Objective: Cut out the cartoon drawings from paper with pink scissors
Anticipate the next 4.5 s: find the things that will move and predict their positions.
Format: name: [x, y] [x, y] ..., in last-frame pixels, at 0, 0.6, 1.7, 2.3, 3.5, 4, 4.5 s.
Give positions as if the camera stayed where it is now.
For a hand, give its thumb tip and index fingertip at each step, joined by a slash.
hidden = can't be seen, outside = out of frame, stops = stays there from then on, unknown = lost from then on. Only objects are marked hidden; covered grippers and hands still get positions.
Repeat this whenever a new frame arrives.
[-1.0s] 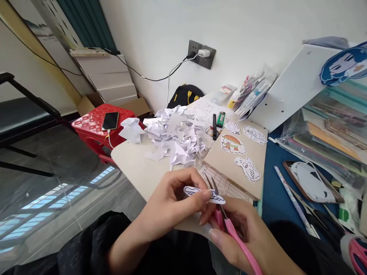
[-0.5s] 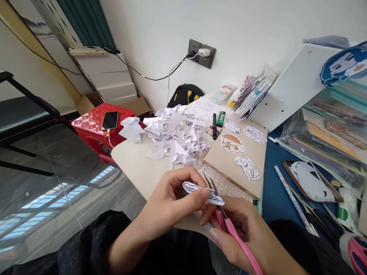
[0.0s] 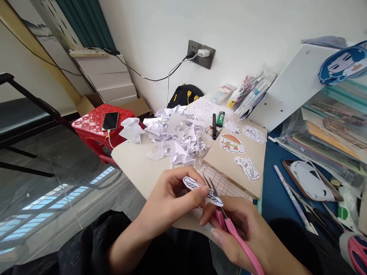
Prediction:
left hand: [214, 190]/[205, 196] [217, 190]/[205, 199] [216, 191]/[206, 198] [213, 186]/[203, 202] [216, 195]/[211, 209] stops
right hand: [212, 235]/[204, 230] [212, 243]/[202, 226] [213, 241]/[206, 232] [213, 243]/[204, 236] [209, 243]/[201, 218] [207, 247]/[201, 216] [209, 241]/[204, 224]

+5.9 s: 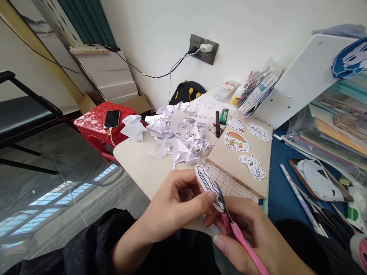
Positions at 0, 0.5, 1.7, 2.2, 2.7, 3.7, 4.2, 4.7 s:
left hand: [226, 201]/[215, 209] [225, 199]/[214, 211] [228, 200]/[213, 215] [228, 200]/[215, 217] [227, 202]/[213, 213] [228, 205]/[212, 217] [227, 199]/[215, 216] [226, 196]/[213, 208]
right hand: [214, 241]/[207, 224] [216, 239]/[203, 221] [219, 243]/[203, 241] [216, 240]/[207, 242] [216, 239]/[210, 249] [219, 240]/[203, 242] [219, 239]/[204, 242] [221, 245]/[208, 238]

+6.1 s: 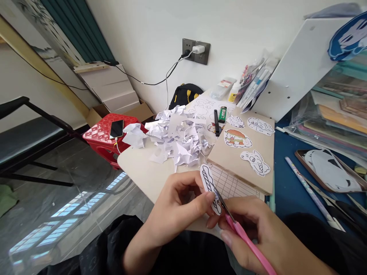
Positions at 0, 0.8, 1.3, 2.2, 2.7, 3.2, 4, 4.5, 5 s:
pink scissors: [235, 225] [235, 224] [236, 226] [237, 228] [237, 228] [240, 229] [239, 228] [239, 227] [253, 206]
narrow paper cutout with black line drawing: [210, 189] [210, 190] [210, 192] [210, 194] [210, 194] [213, 191] [215, 194] [206, 185] [198, 174]
left hand: [221, 194]/[213, 211] [226, 197]/[213, 212] [226, 198]/[209, 216] [221, 200]/[207, 218] [221, 201]/[206, 214] [217, 193]/[209, 208] [225, 198]/[213, 213] [210, 186]/[200, 202] [199, 173]/[195, 187]
right hand: [222, 238]/[208, 236] [222, 238]/[205, 239] [220, 238]/[209, 241] [229, 242]/[210, 245] [229, 243]/[210, 246] [229, 247]/[213, 240] [227, 248]/[212, 242] [232, 261]/[217, 243] unknown

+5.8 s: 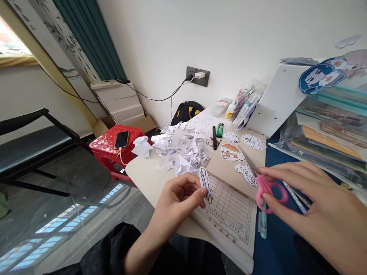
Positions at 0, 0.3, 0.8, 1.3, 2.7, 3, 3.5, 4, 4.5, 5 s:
pink scissors: [261, 183] [263, 197] [237, 229] [239, 238] [230, 230] stops
narrow paper cutout with black line drawing: [205, 186] [204, 186] [200, 182] [201, 188] [209, 199] stops
left hand: [210, 187]/[204, 198] [209, 188]/[202, 197] [202, 183]/[199, 195] [205, 188]/[198, 203] [218, 200]/[205, 212] [215, 198]/[203, 212] [216, 198]/[203, 211] stops
right hand: [262, 186]/[254, 179] [243, 199]/[226, 194] outside/[229, 249] [237, 265]/[229, 262] [221, 254]/[217, 245] [221, 252]/[215, 244] [219, 247]/[214, 242] [218, 259]/[215, 241] [217, 257]/[211, 240] [215, 256]/[210, 242]

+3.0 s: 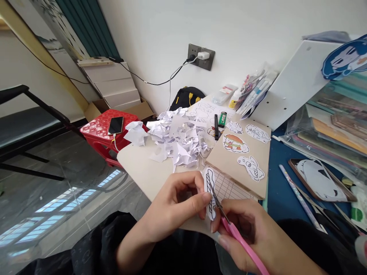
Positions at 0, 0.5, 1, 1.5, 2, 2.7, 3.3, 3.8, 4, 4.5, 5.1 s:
narrow paper cutout with black line drawing: [210, 194] [209, 194] [211, 195] [211, 195] [211, 194] [213, 201] stops
left hand: [219, 195]/[203, 208] [220, 195]/[204, 207] [220, 192]/[205, 205] [220, 192]/[206, 206] [219, 192]/[205, 204] [224, 207]/[210, 218] [223, 204]/[211, 219] [222, 201]/[218, 219] [224, 206]/[218, 219] [222, 203]/[220, 218] [221, 202]/[218, 219]
right hand: [219, 248]/[214, 240] [218, 243]/[213, 238] [218, 258]/[214, 238] [217, 256]/[210, 236] [214, 254]/[208, 238] [220, 272]/[221, 243] [217, 254]/[211, 240] [217, 262]/[215, 239] [216, 255]/[217, 236] [217, 245]/[221, 235] [219, 246]/[214, 234]

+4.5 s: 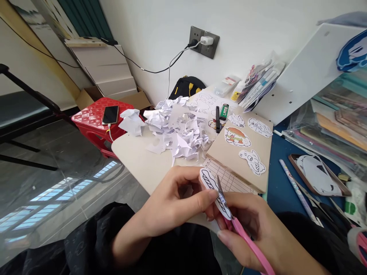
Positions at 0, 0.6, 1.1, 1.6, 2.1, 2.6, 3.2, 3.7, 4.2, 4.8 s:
pink scissors: [234, 222] [232, 221] [233, 221] [234, 222] [235, 225] [233, 222] [231, 222] [230, 221] [230, 219] [228, 217]
left hand: [225, 196]/[222, 212] [224, 195]/[220, 212] [228, 195]/[216, 205] [226, 202]/[215, 206] [225, 195]/[209, 207] [225, 194]/[209, 205] [225, 194]/[209, 205] [223, 193]/[209, 204] [224, 191]/[210, 201] [218, 186]/[210, 199]
right hand: [217, 237]/[221, 227] [219, 239]/[214, 227] [219, 239]/[213, 224] [218, 240]/[213, 224] [218, 251]/[212, 223] [217, 242]/[208, 227] [216, 238]/[207, 226] [217, 238]/[211, 233] [215, 236]/[215, 235] [213, 238]/[209, 234]

